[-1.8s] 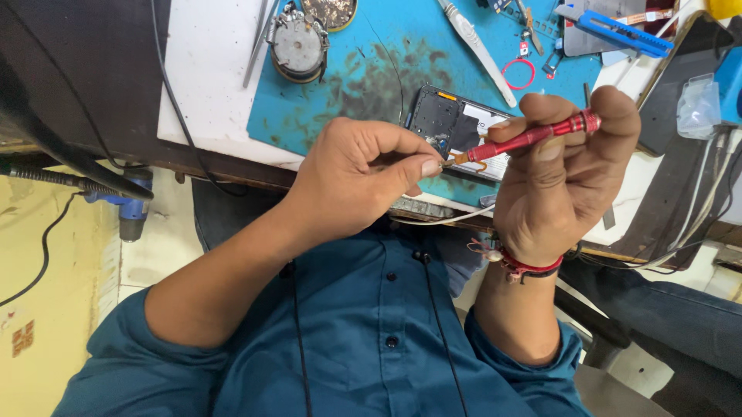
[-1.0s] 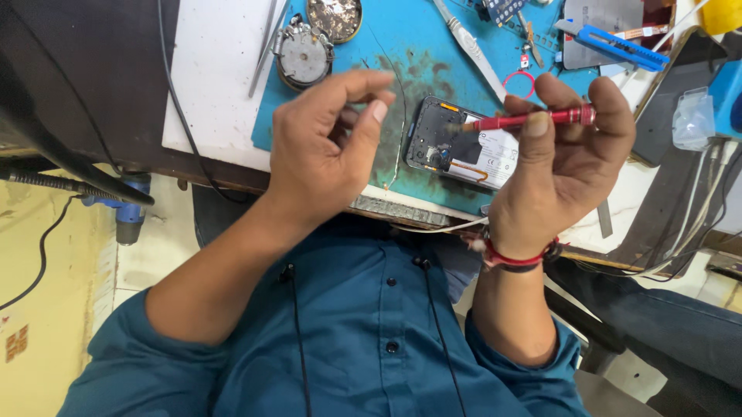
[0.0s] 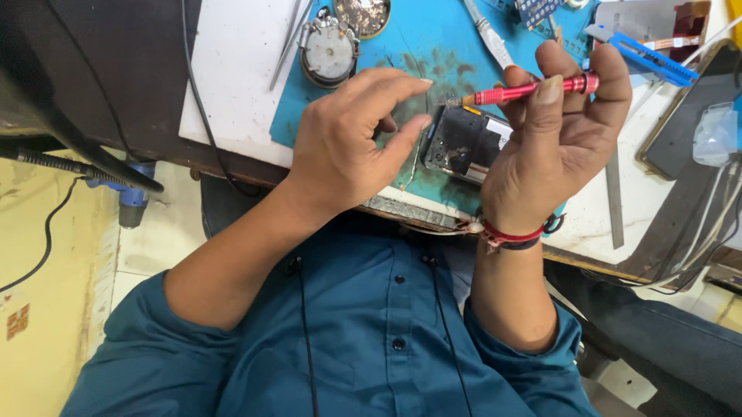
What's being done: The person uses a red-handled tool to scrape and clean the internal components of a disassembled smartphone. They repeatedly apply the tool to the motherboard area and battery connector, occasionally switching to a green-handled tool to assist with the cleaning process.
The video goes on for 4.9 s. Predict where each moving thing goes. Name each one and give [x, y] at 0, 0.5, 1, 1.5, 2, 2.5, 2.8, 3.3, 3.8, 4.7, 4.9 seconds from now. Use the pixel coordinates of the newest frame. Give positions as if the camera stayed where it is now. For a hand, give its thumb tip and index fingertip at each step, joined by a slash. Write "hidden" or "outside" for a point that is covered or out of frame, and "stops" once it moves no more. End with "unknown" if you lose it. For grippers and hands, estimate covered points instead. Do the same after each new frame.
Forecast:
red precision screwdriver: [524, 91] [509, 108] [499, 116] [516, 119] [506, 133] [486, 145] [499, 139] [478, 151] [462, 156] stops
left hand: [425, 123]/[423, 83] [426, 133]/[426, 116] [416, 120]/[418, 108] [417, 127]/[411, 120] [425, 136]/[417, 131] [424, 142]/[418, 131] [441, 176]/[446, 90] [440, 179]/[455, 84] [442, 179]/[455, 87] [440, 175]/[452, 96] [442, 174]/[456, 95]
right hand: [549, 87]/[597, 59] [532, 108]/[581, 75] [519, 119]/[567, 95] [545, 124]/[599, 99] [520, 137]/[571, 116] [483, 153]/[537, 126] [505, 144]/[552, 112] [484, 153]/[523, 121] [455, 160]/[479, 144] [465, 160]/[519, 176] [468, 157]/[519, 175]

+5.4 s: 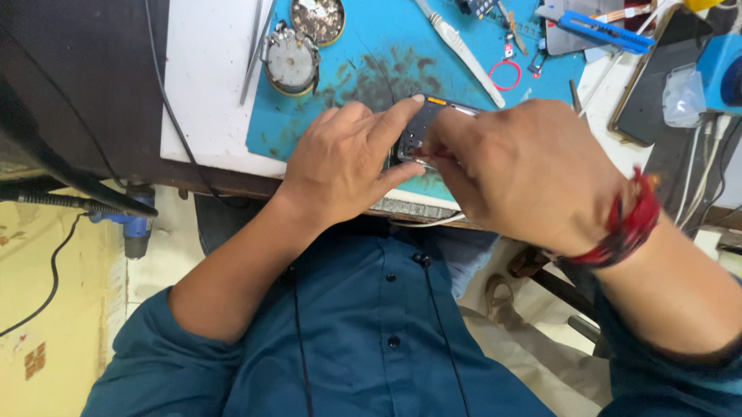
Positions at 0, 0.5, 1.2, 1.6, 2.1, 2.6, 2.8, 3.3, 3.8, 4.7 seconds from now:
red precision screwdriver: [436, 152] [481, 134] [485, 172] [489, 175] [489, 177] [493, 187] [491, 190] [493, 194] [546, 142] [585, 67]
left hand: [418, 168]/[418, 93] [415, 166]/[410, 101] [427, 169]/[431, 152] [423, 173]/[436, 162] [430, 168]/[427, 159] [434, 180]/[440, 156] [430, 177]/[442, 154] [417, 183]/[443, 149] [431, 162]/[436, 94] [412, 137]/[416, 91]
right hand: [431, 164]/[445, 151] [480, 142]/[491, 136] [497, 178]/[505, 168] [502, 176]/[505, 170] [502, 177]/[503, 173] [500, 195]/[509, 188] [493, 194]/[503, 195] [490, 193]/[504, 197] [564, 148]/[576, 139] [595, 71]/[644, 55]

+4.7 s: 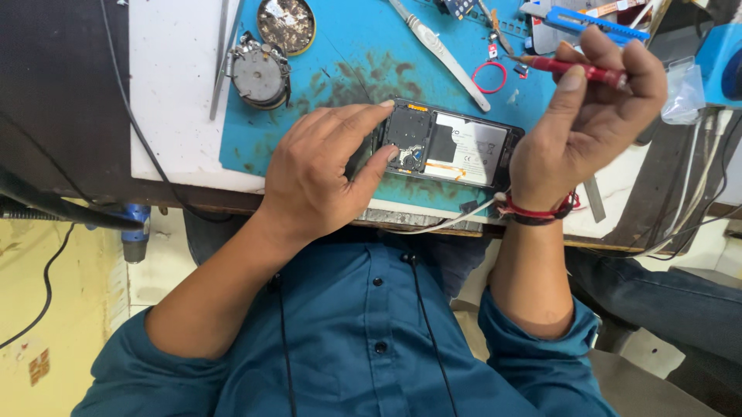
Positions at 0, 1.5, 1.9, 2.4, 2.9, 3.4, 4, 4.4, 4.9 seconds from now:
red precision screwdriver: [568, 70] [442, 161] [436, 162] [450, 160] [440, 163] [439, 167] [429, 170] [429, 170] hidden
left hand: [390, 151]/[388, 106] [383, 157]/[378, 148] [380, 155]/[375, 149] [383, 153]/[377, 150] [383, 159]/[378, 151] [404, 181]/[403, 106] stops
right hand: [578, 74]/[629, 56] [447, 168]/[484, 137] [439, 168]/[472, 141] [460, 167]/[503, 139] [435, 170]/[471, 140] [451, 170]/[475, 138] [434, 171]/[448, 149] [433, 171]/[445, 151] [416, 188]/[456, 181]

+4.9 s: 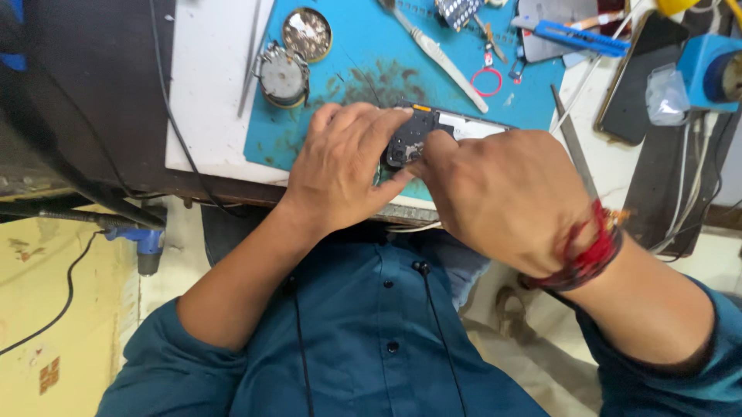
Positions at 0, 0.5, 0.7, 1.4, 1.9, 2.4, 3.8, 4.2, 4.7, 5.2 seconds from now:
red precision screwdriver: hidden hidden hidden [580, 93] [551, 67] [553, 70] [419, 109] [451, 118] [470, 127] [465, 139]
left hand: [407, 174]/[406, 108] [412, 179]/[412, 117] [413, 179]/[410, 117] [415, 164]/[415, 101] [420, 142]/[411, 81] [415, 135]/[407, 83] [357, 133]/[351, 76] [385, 138]/[379, 106] [394, 134]/[394, 121] [409, 146]/[409, 130]
right hand: [419, 177]/[455, 171] [428, 176]/[425, 152] [424, 176]/[425, 148] [555, 102]/[565, 91] [550, 71]/[602, 46] [557, 69]/[605, 47] [420, 117]/[454, 88] [462, 121]/[502, 88] [479, 132]/[523, 105] [468, 147]/[515, 110]

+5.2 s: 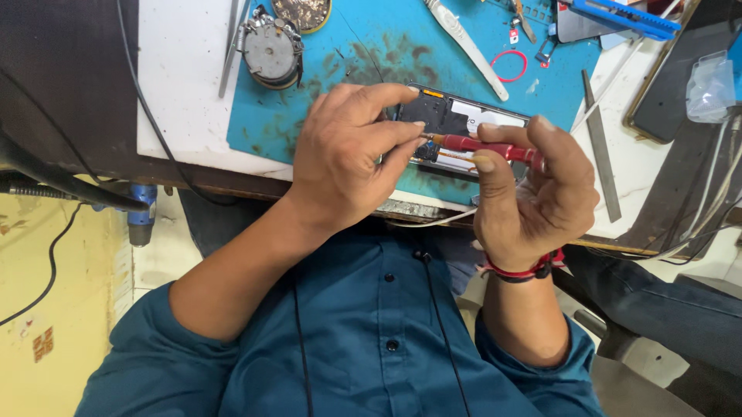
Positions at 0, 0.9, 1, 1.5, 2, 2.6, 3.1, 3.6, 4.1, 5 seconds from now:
red precision screwdriver: [483, 146] [479, 157] [474, 158] [470, 162] [481, 168] [493, 151] [395, 113] [463, 113] [459, 132] [486, 151]
left hand: [417, 146]/[419, 128] [436, 178]/[437, 75] [435, 178]/[438, 75] [438, 174]/[438, 75] [438, 174]/[438, 78] [439, 176]/[434, 76] [321, 119]/[319, 82] [397, 139]/[390, 106] [393, 151]/[392, 132] [409, 150]/[401, 135]
right hand: [486, 153]/[549, 119] [488, 163]/[519, 126] [482, 161]/[514, 124] [468, 175]/[508, 174] [461, 189]/[493, 169] [481, 160]/[504, 161] [407, 125]/[431, 88] [490, 116]/[523, 80] [478, 141]/[518, 103] [498, 158]/[553, 128]

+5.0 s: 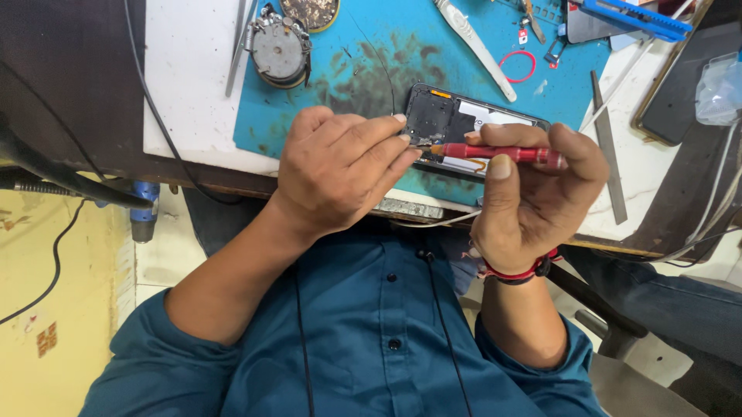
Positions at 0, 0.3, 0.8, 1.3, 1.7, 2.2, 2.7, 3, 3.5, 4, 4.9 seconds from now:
red precision screwdriver: [489, 153] [485, 153] [494, 131] [475, 86] [473, 88] [468, 84] [469, 115] [471, 123] [472, 125] [469, 125] [471, 84]
left hand: [412, 152]/[404, 137] [410, 154]/[404, 140] [424, 170]/[408, 115] [425, 177]/[406, 115] [425, 175]/[405, 116] [425, 174]/[404, 117] [404, 144]/[400, 112] [402, 139]/[398, 125] [401, 140]/[398, 124] [401, 140]/[396, 126] [421, 167]/[399, 118]
right hand: [501, 160]/[557, 131] [493, 160]/[543, 133] [500, 141]/[554, 109] [484, 89]/[518, 54] [480, 91]/[516, 54] [470, 85]/[501, 42] [467, 120]/[523, 83] [470, 131]/[528, 99] [479, 136]/[531, 108] [476, 135]/[526, 104] [473, 89]/[517, 56]

